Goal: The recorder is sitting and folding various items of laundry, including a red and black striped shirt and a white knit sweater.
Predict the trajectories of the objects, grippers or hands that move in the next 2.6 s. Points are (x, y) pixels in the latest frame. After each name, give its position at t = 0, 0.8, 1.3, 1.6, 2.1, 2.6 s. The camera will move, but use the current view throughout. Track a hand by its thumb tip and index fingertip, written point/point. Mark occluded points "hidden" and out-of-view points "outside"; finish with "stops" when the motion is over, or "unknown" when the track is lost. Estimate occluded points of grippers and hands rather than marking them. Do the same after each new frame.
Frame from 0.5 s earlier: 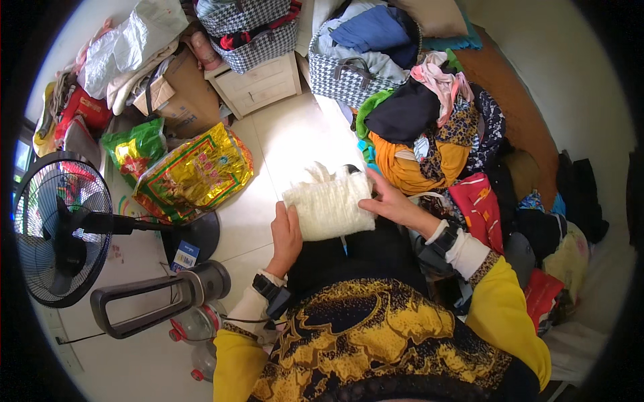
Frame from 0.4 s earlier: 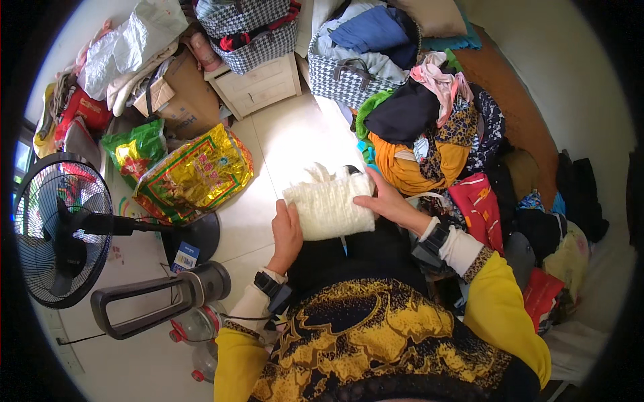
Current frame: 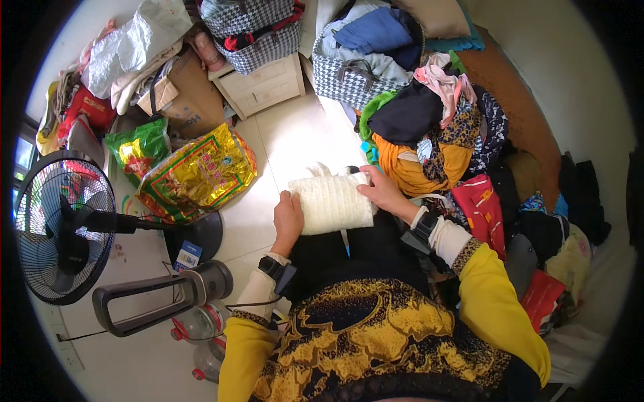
white knit sweater: (331, 203) (333, 203) (325, 196) (325, 182) (319, 121) (298, 73)
left hand: (297, 194)/(291, 198) (314, 197)/(311, 182) (299, 199)/(304, 181) (300, 182)/(303, 169) (291, 114)/(294, 112) (263, 74)/(271, 81)
right hand: (359, 188)/(363, 169) (356, 189)/(367, 174) (349, 180)/(347, 165) (349, 171)/(341, 167) (345, 101)/(330, 117) (332, 29)/(315, 59)

